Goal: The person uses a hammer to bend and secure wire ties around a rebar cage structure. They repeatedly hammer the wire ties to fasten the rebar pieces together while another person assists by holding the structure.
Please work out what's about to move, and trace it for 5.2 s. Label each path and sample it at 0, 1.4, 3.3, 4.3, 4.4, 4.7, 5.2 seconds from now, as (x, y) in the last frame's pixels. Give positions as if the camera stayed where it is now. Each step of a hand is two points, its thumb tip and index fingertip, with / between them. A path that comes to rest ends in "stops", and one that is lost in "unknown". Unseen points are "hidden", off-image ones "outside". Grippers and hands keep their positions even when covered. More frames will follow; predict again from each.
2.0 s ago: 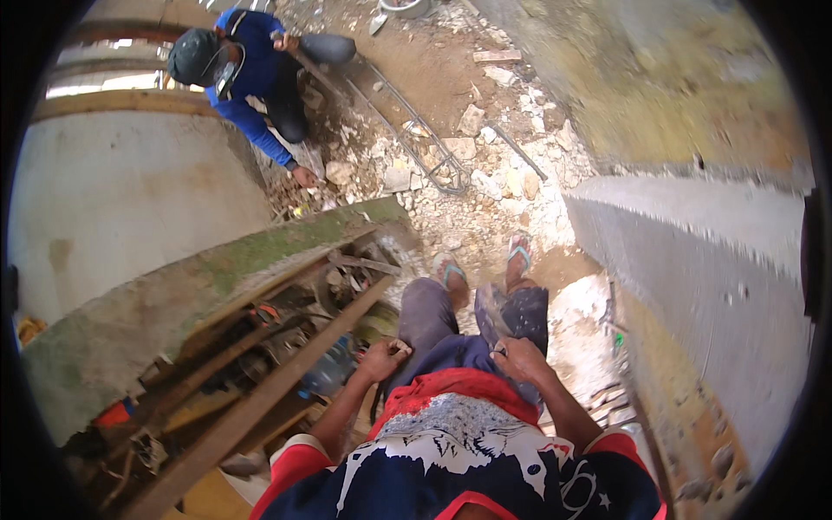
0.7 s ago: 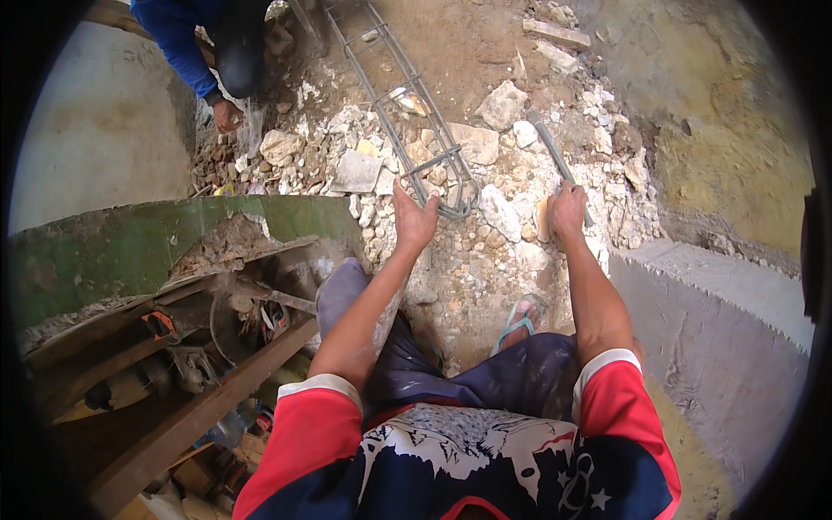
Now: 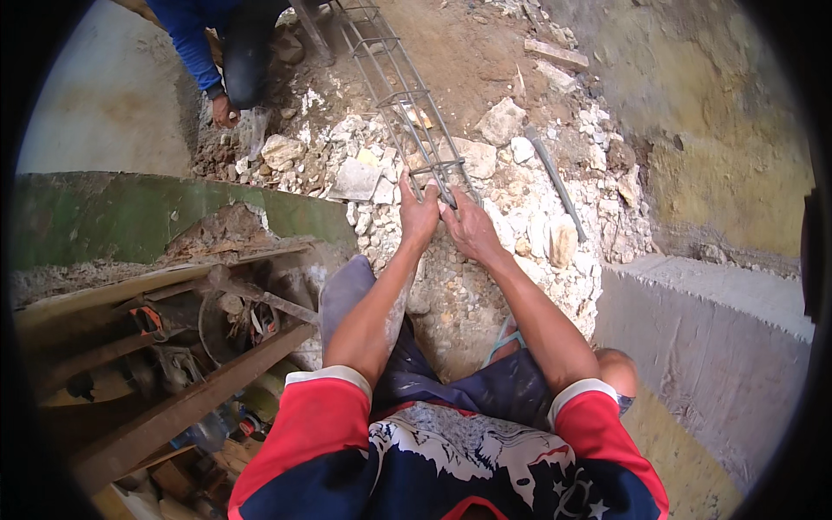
long steel rebar cage: (400, 94) (385, 105) (424, 77) (379, 103) (383, 102) (389, 106) (383, 117)
left hand: (434, 183)/(405, 170) (429, 168)/(450, 187) (496, 202)/(481, 183) (421, 216)/(392, 211) (422, 218)/(393, 210) (418, 223)/(410, 213) (415, 219)/(411, 220)
right hand: (445, 205)/(455, 185) (470, 177)/(462, 186) (509, 168)/(516, 174) (473, 204)/(479, 206) (469, 206)/(476, 207) (462, 216)/(467, 228) (459, 211)/(459, 225)

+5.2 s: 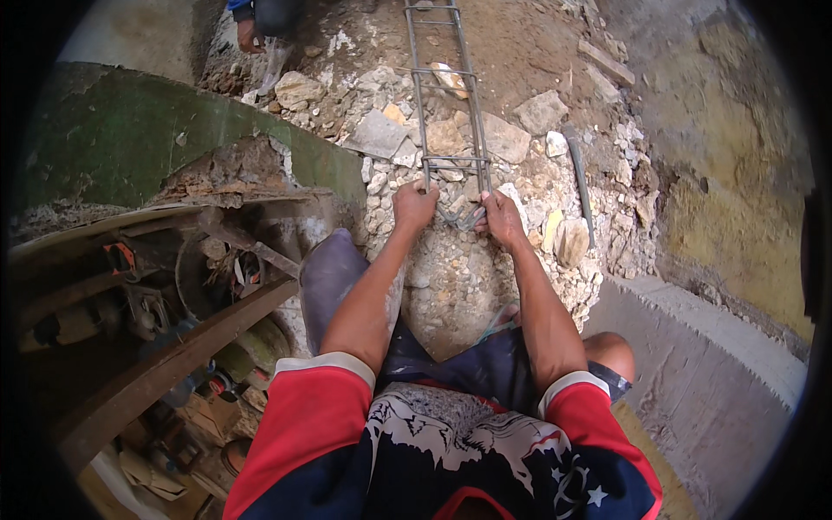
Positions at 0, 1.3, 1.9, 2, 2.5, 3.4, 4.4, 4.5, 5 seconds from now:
gray metal bending bar: (581, 187) (569, 194) (504, 250) (508, 250) (537, 236) (471, 279) (455, 268) (468, 264) (436, 274)
left hand: (435, 188)/(429, 188) (425, 171)/(420, 156) (446, 174)/(456, 191) (443, 173)/(455, 190) (442, 174)/(453, 190) (432, 168)/(430, 176) (432, 168)/(441, 174) stops
right hand: (483, 191)/(478, 204) (566, 220)/(568, 228) (491, 276)/(493, 282) (497, 271)/(498, 279) (529, 251)/(531, 254) (459, 299)/(457, 303) (443, 284)/(443, 291) (454, 278)/(454, 286) (423, 292)/(425, 294)

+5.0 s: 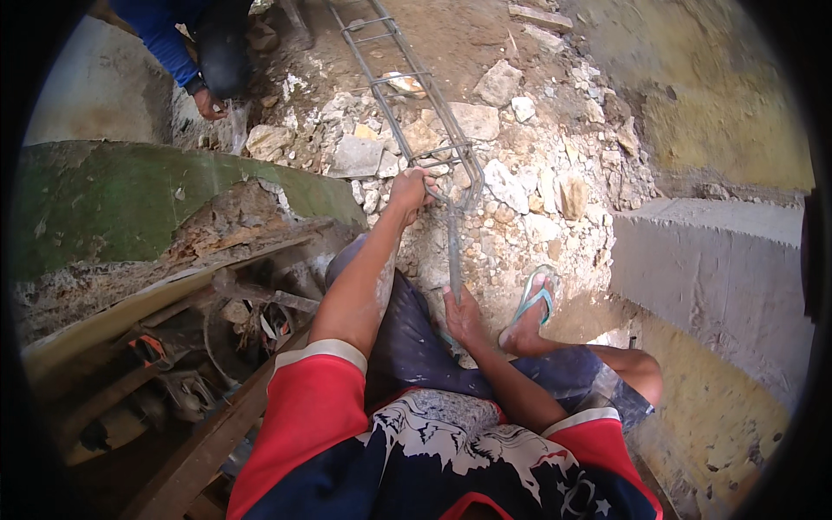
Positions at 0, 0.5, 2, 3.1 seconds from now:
long steel rebar cage: (399, 81) (405, 79) (444, 103) (444, 103)
gray metal bending bar: (455, 266) (454, 264) (421, 266) (431, 265)
left hand: (419, 169)/(429, 174) (421, 168)/(429, 174) (430, 271)/(420, 257) (453, 327)/(429, 308)
right hand: (448, 288)/(451, 290) (443, 285)/(445, 291) (412, 278)/(403, 279) (406, 267)/(400, 273)

